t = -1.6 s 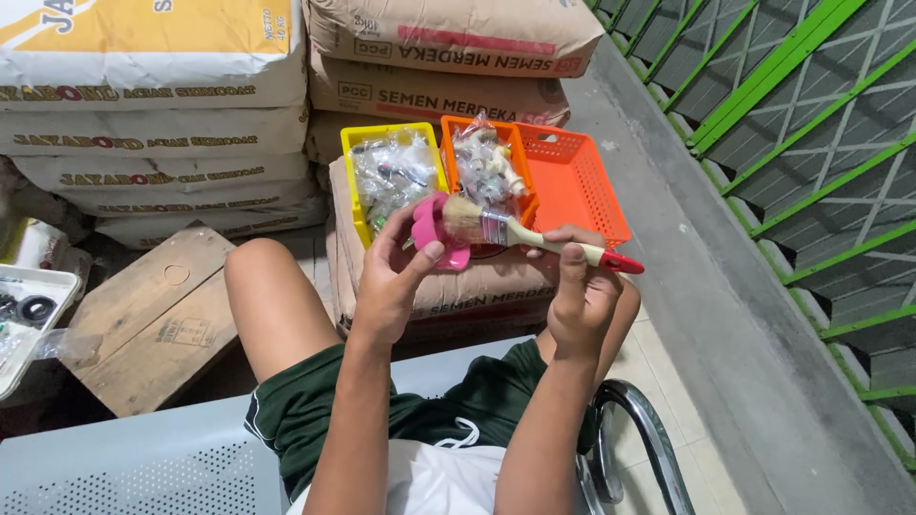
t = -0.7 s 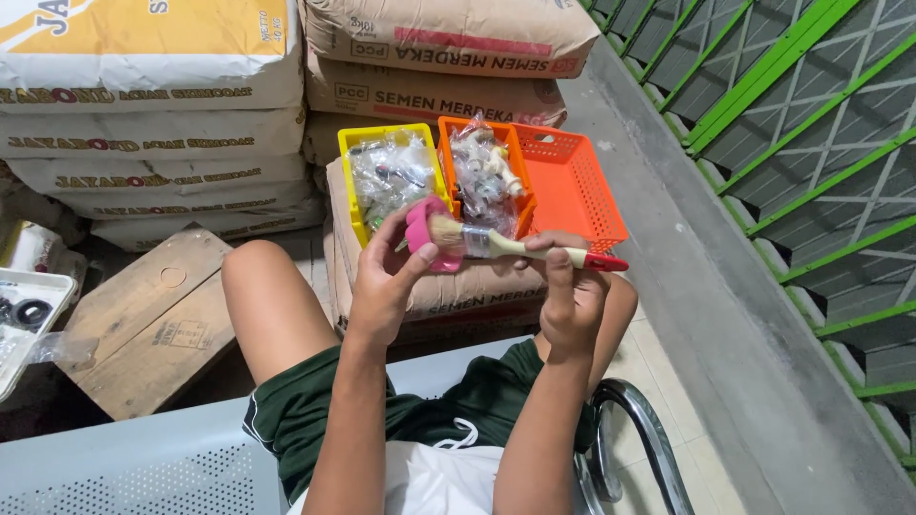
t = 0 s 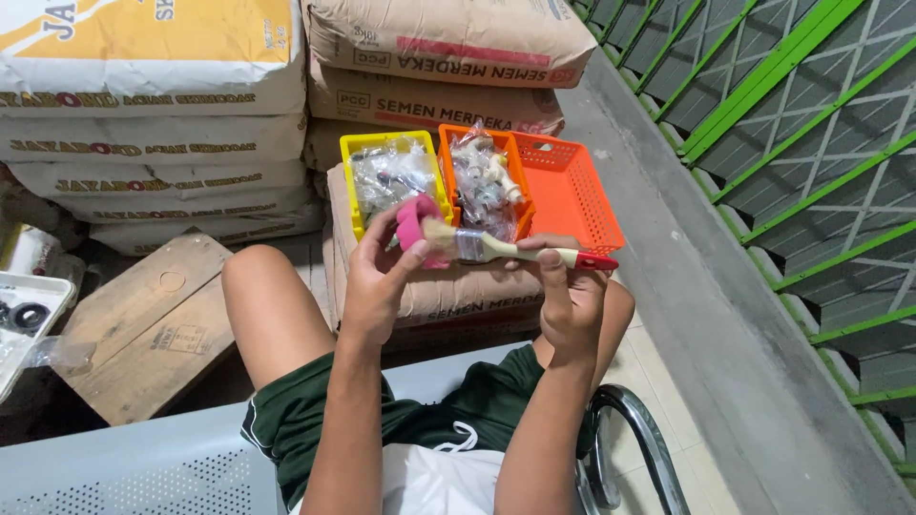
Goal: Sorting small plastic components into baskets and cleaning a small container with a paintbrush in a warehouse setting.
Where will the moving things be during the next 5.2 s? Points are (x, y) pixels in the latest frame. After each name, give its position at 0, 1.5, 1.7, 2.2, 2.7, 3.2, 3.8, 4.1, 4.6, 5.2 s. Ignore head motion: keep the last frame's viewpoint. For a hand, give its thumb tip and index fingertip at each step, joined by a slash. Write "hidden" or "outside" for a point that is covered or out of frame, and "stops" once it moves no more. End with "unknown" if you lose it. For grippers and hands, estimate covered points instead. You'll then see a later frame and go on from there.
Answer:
pink flower-shaped plastic container: (419, 230) (436, 241) (438, 243) (437, 238) (429, 232) stops
paintbrush with cream and red handle: (517, 250) (525, 254) (526, 251) (526, 248) (514, 231) (525, 227) (510, 231) (508, 239) (509, 239) (501, 233)
left hand: (429, 244)/(415, 200) (442, 253)/(432, 210) (445, 257)/(433, 212) (462, 260)/(434, 206) (457, 251)/(424, 202) (457, 252)/(422, 200) (454, 253)/(421, 203) (448, 253)/(418, 205) (445, 251)/(410, 200) (450, 255)/(416, 205)
right hand: (547, 248)/(517, 247) (559, 250)/(526, 253) (554, 243)/(525, 245) (538, 236)/(509, 238) (534, 228)/(513, 224) (545, 223)/(522, 218) (533, 227)/(507, 223) (522, 234)/(497, 231) (524, 241)/(497, 235) (513, 239)/(493, 228)

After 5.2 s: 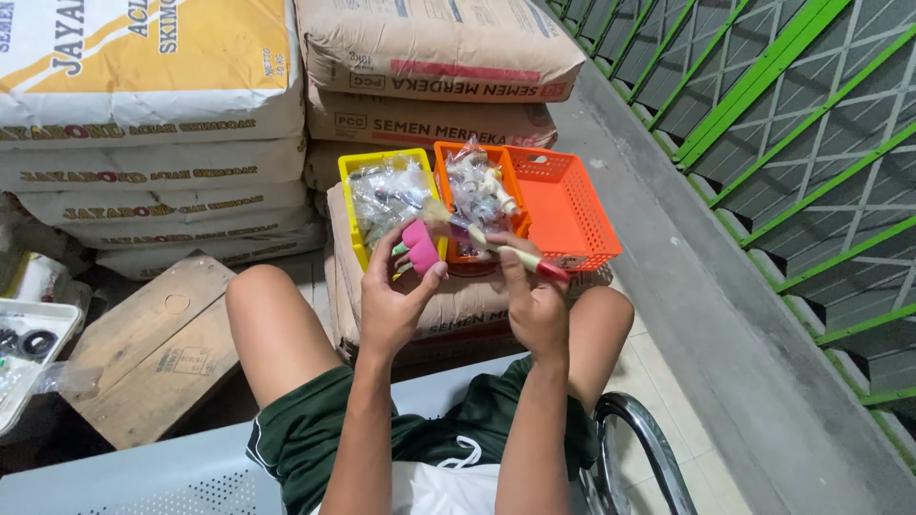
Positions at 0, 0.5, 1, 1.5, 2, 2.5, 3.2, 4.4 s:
paintbrush with cream and red handle: (495, 245) (501, 252) (499, 245) (513, 260) (505, 253) (507, 249) (508, 259) (511, 245)
right hand: (507, 250)/(487, 240) (506, 248)/(484, 247) (512, 247)/(487, 242) (529, 250)/(496, 253) (526, 248)/(493, 243) (531, 247)/(498, 243) (528, 251)/(494, 255) (534, 238)/(505, 237)

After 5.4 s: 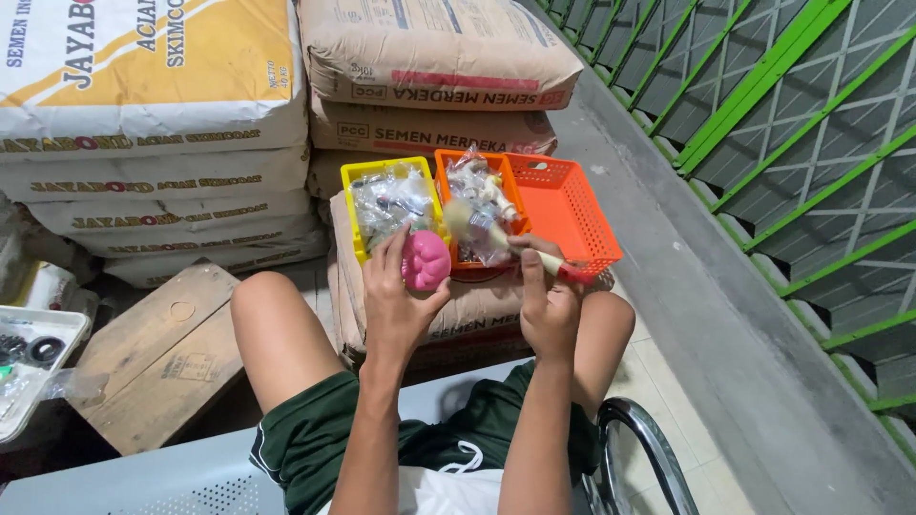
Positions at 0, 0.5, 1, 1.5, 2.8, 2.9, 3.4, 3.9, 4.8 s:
paintbrush with cream and red handle: (515, 245) (513, 258) (509, 266) (502, 266) (499, 265) (503, 255) (504, 268) stops
left hand: (448, 286)/(407, 225) (456, 284)/(415, 227) (396, 252)/(423, 230) (402, 256)/(419, 229) (410, 259)/(422, 234) stops
right hand: (532, 247)/(513, 243) (530, 252)/(506, 251) (535, 255)/(507, 257) (527, 253)/(498, 259) (518, 256)/(490, 260) (521, 249)/(497, 249) (526, 255)/(494, 261) stops

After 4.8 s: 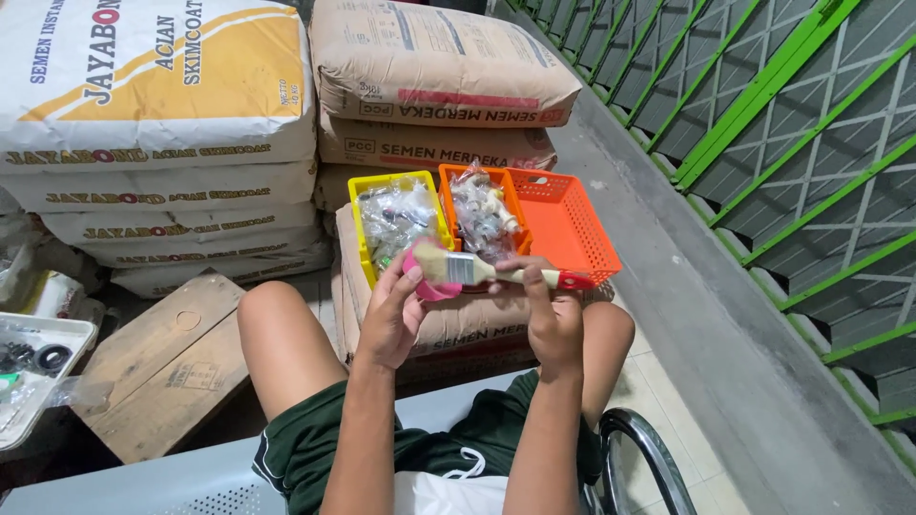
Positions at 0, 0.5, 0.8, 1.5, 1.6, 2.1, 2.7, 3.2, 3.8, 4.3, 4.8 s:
left hand: (419, 268)/(427, 240) (421, 272)/(423, 243) (460, 287)/(414, 229) (440, 278)/(423, 235) (441, 277)/(426, 235) (445, 280)/(430, 232) (443, 277)/(429, 235) (430, 276)/(420, 235) (431, 278)/(420, 239) (443, 279)/(427, 235) (447, 278)/(423, 232)

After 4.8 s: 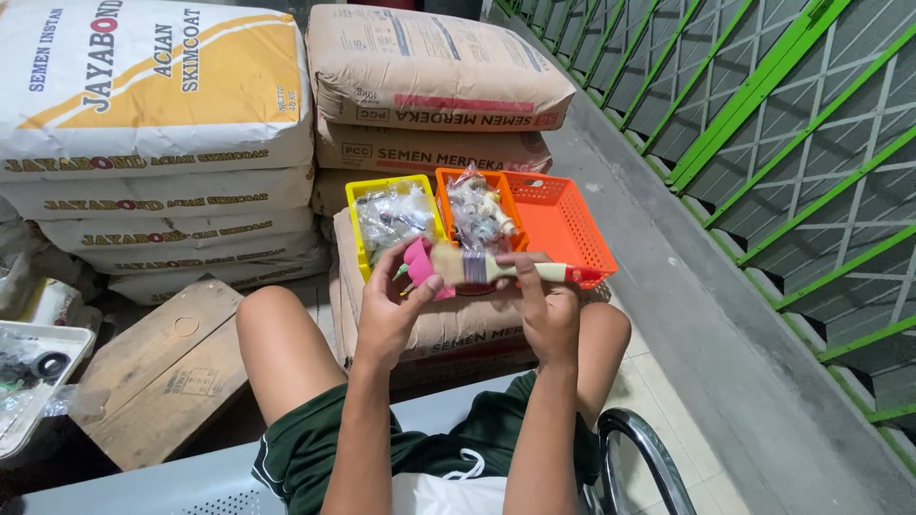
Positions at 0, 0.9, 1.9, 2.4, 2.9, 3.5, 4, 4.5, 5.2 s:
paintbrush with cream and red handle: (515, 269) (519, 279) (515, 277) (493, 282) (481, 287) (489, 273) (500, 268) (534, 271) (530, 262)
left hand: (446, 280)/(422, 236) (453, 296)/(430, 247) (449, 289)/(422, 242) (447, 305)/(403, 233) (457, 311)/(391, 232) (450, 309)/(385, 232) (455, 300)/(389, 232) (465, 296)/(392, 231) (441, 271)/(398, 237)
right hand: (514, 259)/(495, 264) (531, 259)/(498, 272) (520, 262)/(496, 274) (489, 272)/(474, 283) (472, 275)/(463, 289) (487, 269)/(469, 272) (494, 267)/(485, 253) (548, 260)/(526, 260) (544, 259)/(521, 251)

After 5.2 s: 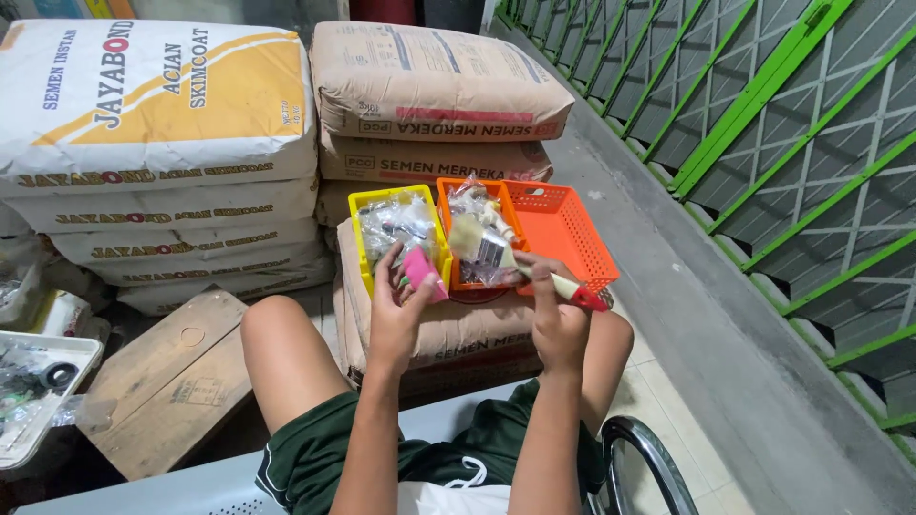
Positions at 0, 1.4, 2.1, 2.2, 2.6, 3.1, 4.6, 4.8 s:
pink flower-shaped plastic container: (424, 275) (438, 292) (433, 282) (435, 282) (441, 288) stops
paintbrush with cream and red handle: (527, 267) (508, 278) (512, 265) (512, 267) (515, 274) (514, 279) (500, 284) (483, 262)
left hand: (439, 277)/(397, 244) (447, 296)/(422, 259) (441, 286)/(421, 250) (442, 284)/(421, 249) (446, 291)/(428, 258) (438, 293)/(431, 261) (428, 283)/(427, 263) (428, 283)/(430, 268)
right hand: (541, 265)/(518, 257) (515, 264)/(494, 273) (515, 262)/(501, 255) (515, 264)/(501, 255) (514, 271)/(502, 260) (519, 274)/(507, 270) (504, 275)/(486, 281) (476, 263)/(468, 262)

